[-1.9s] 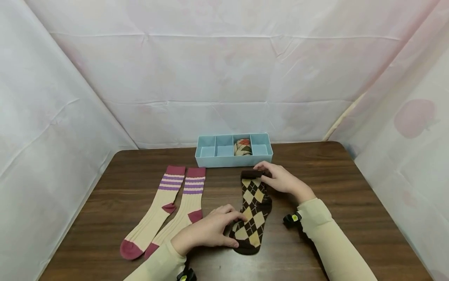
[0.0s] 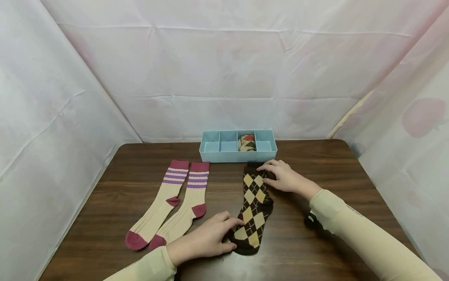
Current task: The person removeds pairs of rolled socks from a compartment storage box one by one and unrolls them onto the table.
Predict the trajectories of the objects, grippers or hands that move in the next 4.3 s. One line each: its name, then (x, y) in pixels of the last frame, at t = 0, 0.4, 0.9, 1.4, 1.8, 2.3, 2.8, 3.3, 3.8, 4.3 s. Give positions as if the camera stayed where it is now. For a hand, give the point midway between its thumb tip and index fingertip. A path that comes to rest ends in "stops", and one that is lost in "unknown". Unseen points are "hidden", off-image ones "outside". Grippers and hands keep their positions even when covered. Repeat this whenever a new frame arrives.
dark brown argyle sock: (255, 207) (254, 207) (254, 207) (255, 207) (250, 202) (228, 198) (226, 202) stops
left hand: (239, 238) (242, 238) (244, 244) (242, 242) (233, 237) (211, 231) (210, 232) (210, 235) (210, 236) (208, 229)
right hand: (260, 176) (260, 176) (259, 177) (260, 175) (256, 168) (238, 166) (234, 173) (232, 174) (233, 175) (238, 170)

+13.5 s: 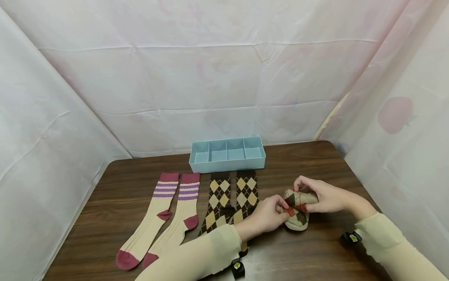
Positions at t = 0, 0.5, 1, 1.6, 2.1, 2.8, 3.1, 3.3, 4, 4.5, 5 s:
left hand: (288, 215) (289, 215) (290, 218) (291, 221) (291, 221) (292, 225) (293, 224) (293, 224) (292, 228) (292, 229) (296, 234)
right hand: (301, 200) (302, 196) (299, 193) (295, 193) (294, 191) (297, 180) (298, 186) (299, 184) (304, 175) (304, 178) (306, 170)

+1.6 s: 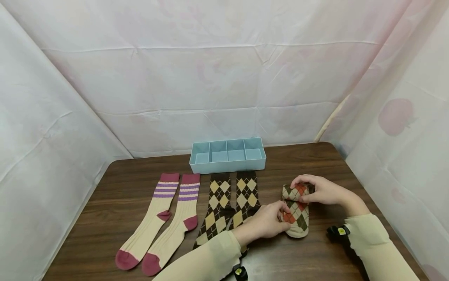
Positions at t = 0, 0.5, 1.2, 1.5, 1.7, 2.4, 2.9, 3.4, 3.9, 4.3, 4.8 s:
beige and orange argyle sock: (297, 208) (296, 209) (299, 207) (299, 208) (300, 209) (302, 210) (302, 210) (305, 208) (309, 212) stops
left hand: (291, 223) (291, 223) (292, 227) (292, 225) (292, 225) (292, 230) (292, 230) (295, 236) (301, 244) (301, 245) (303, 249)
right hand: (295, 194) (294, 193) (297, 181) (299, 187) (300, 186) (304, 177) (304, 180) (307, 171) (308, 173) (310, 175) (310, 180)

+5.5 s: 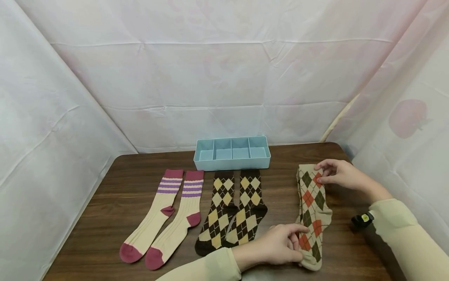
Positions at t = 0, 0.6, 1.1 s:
beige and orange argyle sock: (314, 212) (287, 205) (281, 209)
left hand: (308, 246) (274, 241) (266, 242)
right hand: (317, 175) (297, 168) (287, 174)

